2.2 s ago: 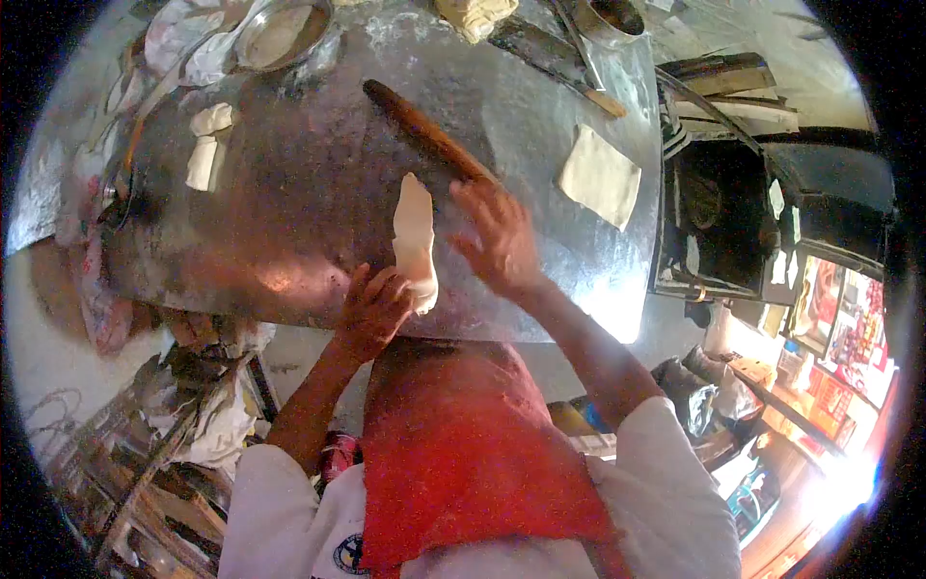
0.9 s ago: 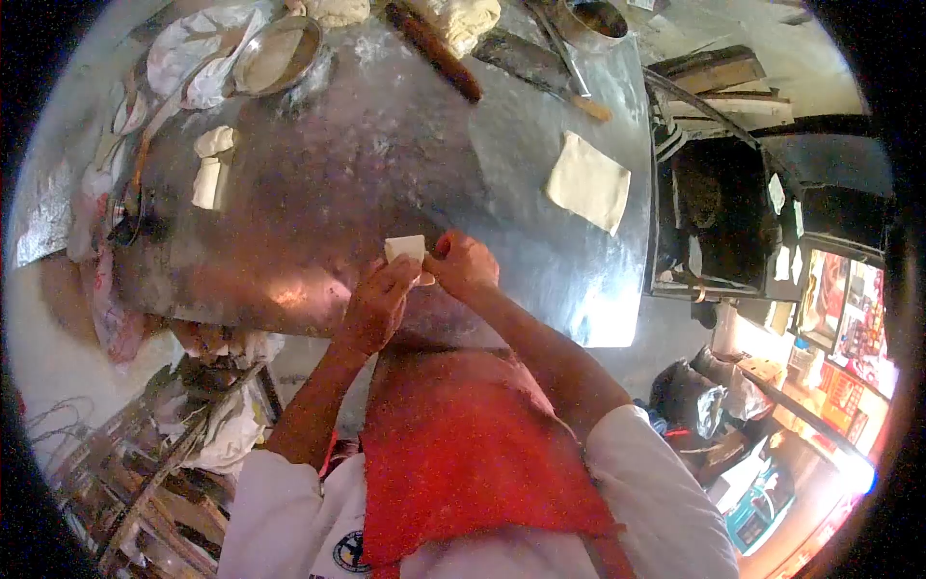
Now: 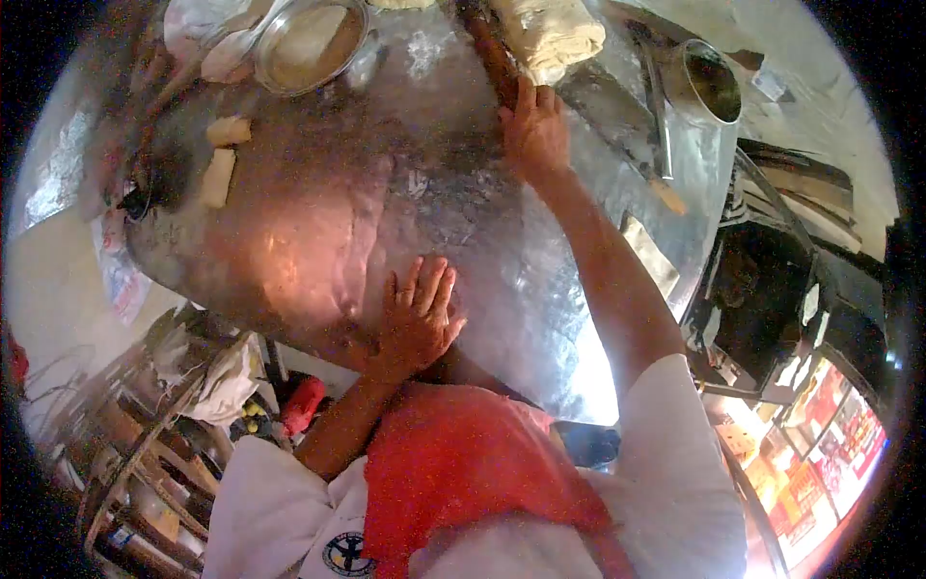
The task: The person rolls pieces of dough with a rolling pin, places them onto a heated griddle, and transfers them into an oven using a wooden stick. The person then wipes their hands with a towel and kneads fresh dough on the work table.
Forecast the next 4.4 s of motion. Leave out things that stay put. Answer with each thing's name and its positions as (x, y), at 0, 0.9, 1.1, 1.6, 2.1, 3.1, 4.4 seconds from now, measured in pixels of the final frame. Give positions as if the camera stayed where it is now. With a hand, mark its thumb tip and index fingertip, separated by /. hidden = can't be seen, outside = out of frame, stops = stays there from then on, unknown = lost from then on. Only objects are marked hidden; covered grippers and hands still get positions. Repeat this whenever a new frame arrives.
wooden rolling pin: (493, 61) (453, 412) (404, 366) (407, 339) (451, 431) (444, 340) (463, 419)
piece of pale dough: hidden (424, 316) (424, 316) (424, 316) (428, 302) (442, 298) (443, 286)
left hand: (451, 315)/(450, 271) (406, 311)/(384, 266) (398, 269)/(376, 228) (417, 233)/(390, 180) (418, 290)/(411, 263) (423, 256)/(416, 212) (415, 256)/(412, 228)
right hand: (504, 111)/(524, 75) (529, 379)/(536, 362) (458, 313)/(468, 272) (460, 262)/(495, 217) (494, 385)/(490, 368) (482, 292)/(520, 250) (494, 380)/(496, 364)

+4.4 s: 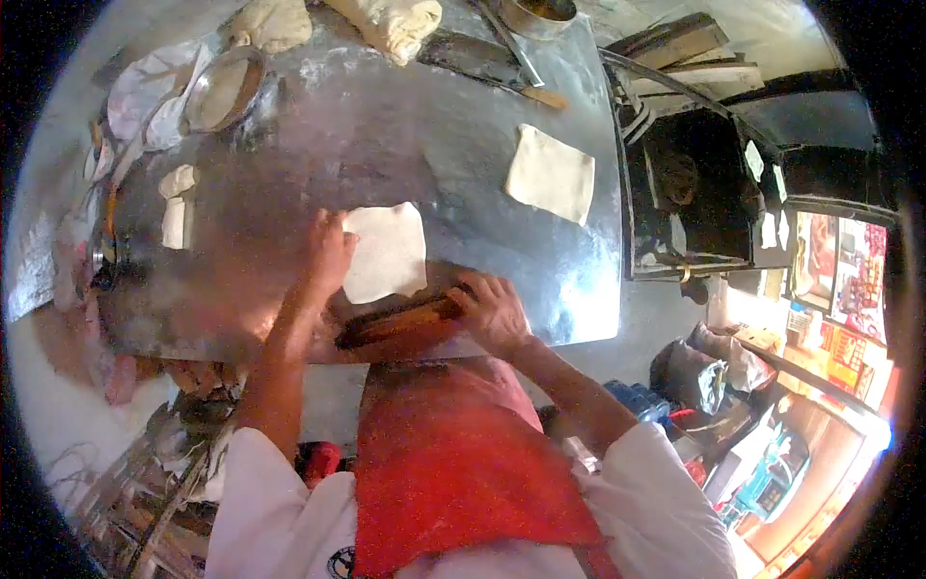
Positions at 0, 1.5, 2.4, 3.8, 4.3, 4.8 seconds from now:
wooden rolling pin: (420, 316) (386, 215) (548, 312) hidden hidden hidden
left hand: (350, 231)/(341, 209) (364, 177)/(339, 132) (372, 228)/(364, 223) (626, 392)/(636, 374) (648, 334)/(641, 323) (739, 332)/(738, 325)
right hand: (462, 315)/(454, 293) (416, 180)/(440, 137) (550, 357)/(561, 338) (568, 468)/(563, 466) (616, 443)/(609, 444) (676, 417)/(670, 419)

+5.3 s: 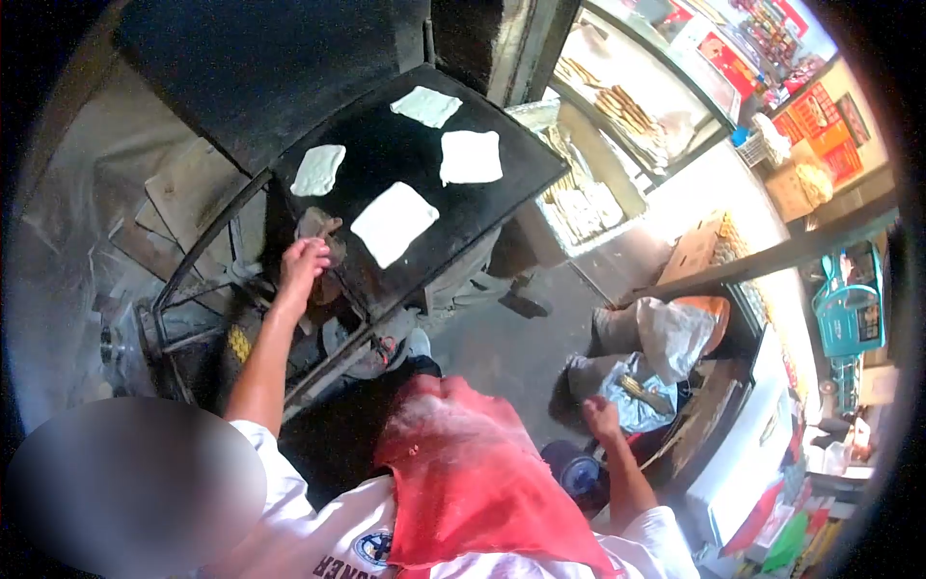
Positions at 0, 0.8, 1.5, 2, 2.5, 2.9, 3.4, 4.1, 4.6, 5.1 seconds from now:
square flatbread: (318, 169) (324, 182) (339, 152) (359, 166) (359, 166) (359, 166) (359, 166) (359, 166) (347, 177) (340, 175)
square flatbread: (427, 106) (427, 106) (427, 106) (427, 106) (427, 106) (427, 106) (417, 104) (402, 124) stops
square flatbread: (470, 156) (470, 156) (470, 156) (473, 162) (474, 138) (464, 159) stops
left hand: (318, 242)/(323, 242) (319, 182)/(305, 184) (342, 139)/(336, 133) (342, 186)/(339, 163) (338, 202)/(327, 176) (337, 197)/(326, 175) (335, 200)/(326, 183) (338, 196)/(330, 179) (353, 182)/(344, 172) (394, 221)/(392, 185)
right hand: (585, 404)/(588, 401) (514, 373)/(520, 378) (518, 303)/(523, 305) (483, 163)/(508, 163) (474, 124)/(484, 129) (456, 127)/(468, 131) (440, 110)/(454, 113) (453, 166)/(457, 160) (529, 395)/(538, 391) (522, 385)/(530, 383)

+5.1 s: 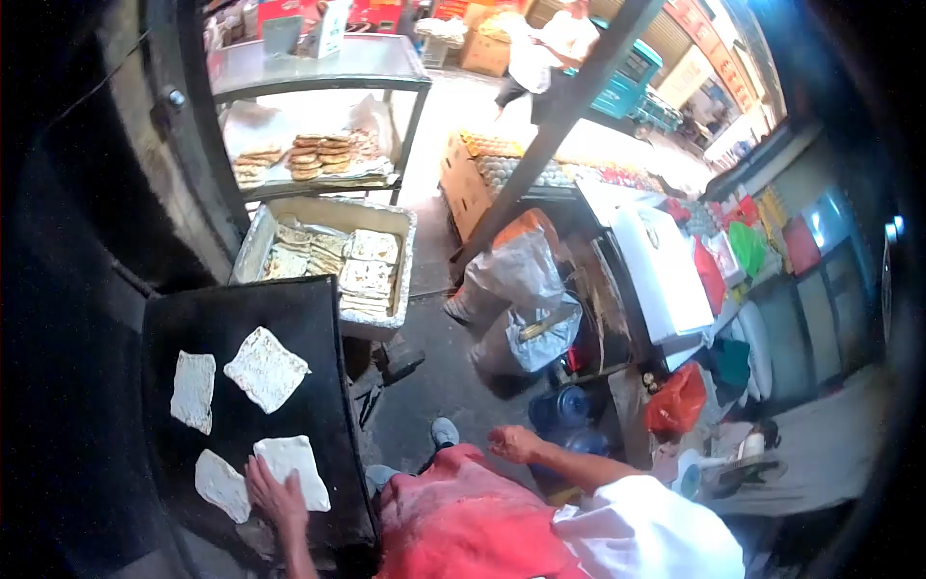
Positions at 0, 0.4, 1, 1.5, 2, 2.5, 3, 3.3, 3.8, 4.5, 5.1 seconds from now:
square flatbread: (292, 472) (315, 477) (332, 461) (277, 455) (277, 453) (284, 467) stops
left hand: (291, 477)/(257, 459) (358, 475)/(308, 460) (335, 482)/(323, 472) (266, 506)/(248, 504) (305, 467)/(261, 443) (348, 490)/(304, 482) outside outside outside outside unknown
right hand: (489, 449)/(489, 438) (495, 420)/(493, 409) (513, 412)/(510, 403) (495, 431)/(493, 421) (500, 448)/(500, 442) (501, 432)/(499, 424) (507, 423)/(503, 420) (483, 539)/(482, 533) outside unknown

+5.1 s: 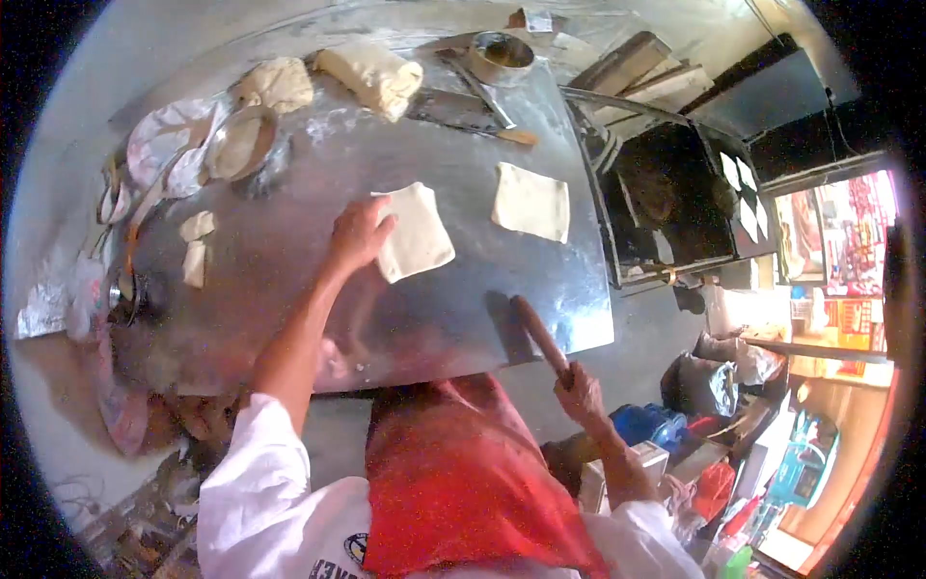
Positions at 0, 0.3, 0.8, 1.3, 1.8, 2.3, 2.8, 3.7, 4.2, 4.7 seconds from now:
wooden rolling pin: (547, 347) (566, 363) (559, 372) (549, 376) (392, 276) (369, 279) (384, 277) (413, 279) (411, 277) (422, 275)
piece of pale dough: (412, 232) (404, 237) (442, 256) (532, 269) stops
piece of pale dough: (198, 226) (198, 226) (198, 226) (198, 226) (198, 226) (217, 213) (268, 239) (322, 292) (330, 206) hidden
left hand: (392, 219)/(385, 198) (403, 209)/(393, 195) (466, 245)/(461, 238) (483, 245)/(483, 233) (215, 263)/(209, 250) (217, 229)/(214, 210) (259, 236)/(281, 219) (329, 311)/(317, 275) (336, 222)/(333, 190) (343, 257)/(330, 227)
right hand: (560, 382)/(570, 375) (576, 397)/(584, 391) (570, 403)/(574, 390) (557, 403)/(559, 389) (424, 321)/(427, 295) (394, 309)/(404, 283) (408, 314)/(415, 290) (439, 317)/(446, 293) (446, 310)/(448, 279) (443, 305)/(450, 280)

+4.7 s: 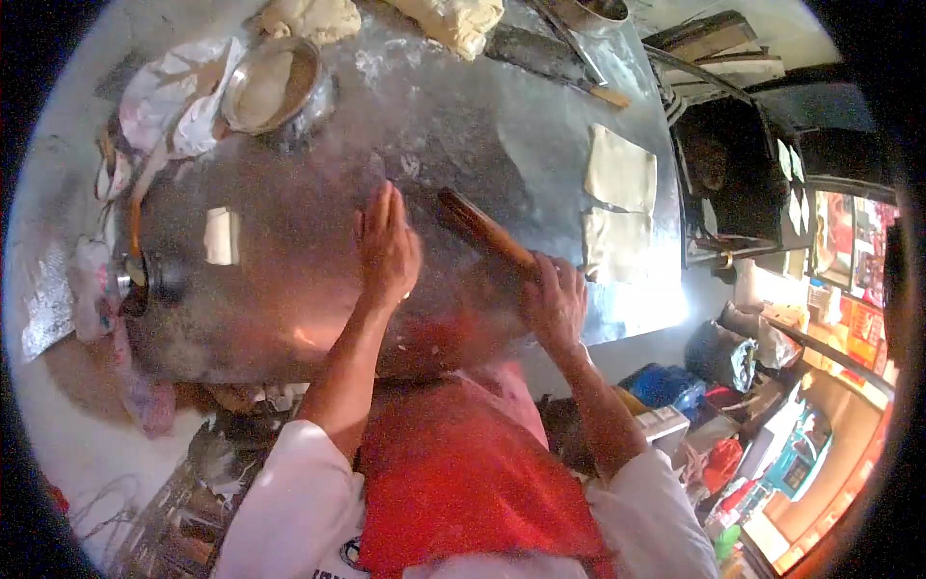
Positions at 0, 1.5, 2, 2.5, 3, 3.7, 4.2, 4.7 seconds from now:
wooden rolling pin: (499, 242) (419, 291) (464, 69) (464, 69) (464, 69) (454, 82) (478, 216) (399, 267)
piece of pale dough: hidden (386, 254) (389, 246) (394, 246) (391, 257) (402, 272) (402, 255) (395, 256)
left hand: (413, 223)/(396, 186) (387, 294)/(353, 245) (375, 271)/(370, 260) (386, 215)/(384, 203) (391, 285)/(393, 262) (443, 250)/(437, 196) (419, 242)/(391, 197) (391, 278)/(361, 220)
right hand: (529, 283)/(540, 256) (455, 300)/(444, 268) (410, 290)/(426, 236) (399, 265)/(444, 210) (441, 242)/(460, 200) (492, 135)/(501, 114) (514, 255)/(522, 230) (430, 284)/(450, 231)

